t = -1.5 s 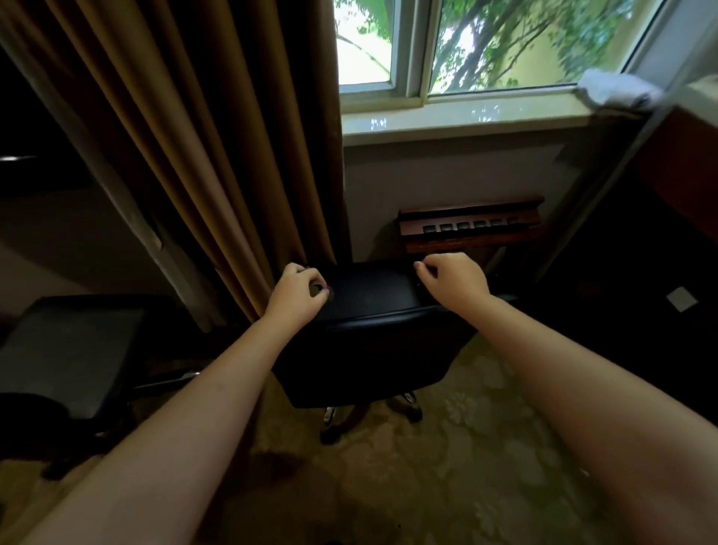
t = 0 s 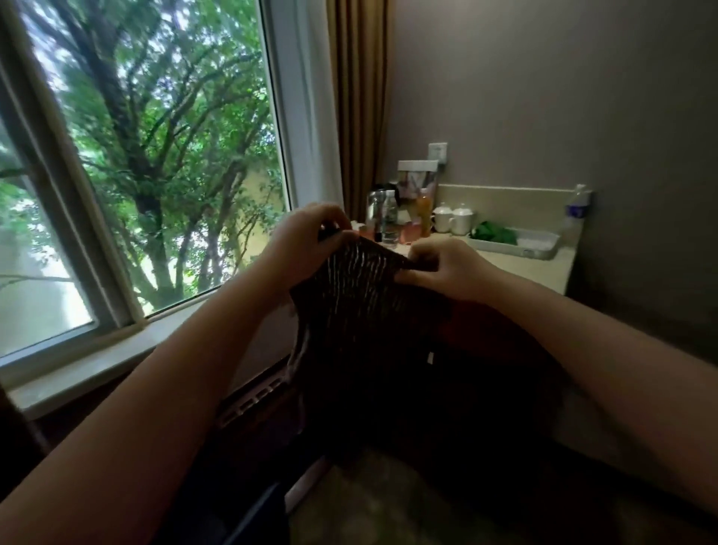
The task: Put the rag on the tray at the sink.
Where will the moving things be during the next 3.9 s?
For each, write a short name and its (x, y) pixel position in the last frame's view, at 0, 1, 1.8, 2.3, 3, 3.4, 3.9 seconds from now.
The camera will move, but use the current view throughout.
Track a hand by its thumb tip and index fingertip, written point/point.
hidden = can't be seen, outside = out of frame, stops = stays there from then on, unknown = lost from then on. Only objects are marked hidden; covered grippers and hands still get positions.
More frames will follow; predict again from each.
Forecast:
dark brown rag: (357, 303) (493, 215) (502, 263) (507, 254) (521, 254) (525, 258) (532, 242)
left hand: (354, 236)/(348, 233) (461, 193)/(461, 193) (481, 259)/(479, 256) (481, 240)/(484, 237) (517, 228)/(520, 225) (517, 266)/(517, 267) (519, 235)/(525, 233)
right hand: (395, 278)/(413, 275) (535, 193)/(535, 197) (525, 261)/(529, 259) (539, 244)/(537, 242) (544, 255)/(536, 257) (539, 261)/(529, 251) (541, 238)/(539, 236)

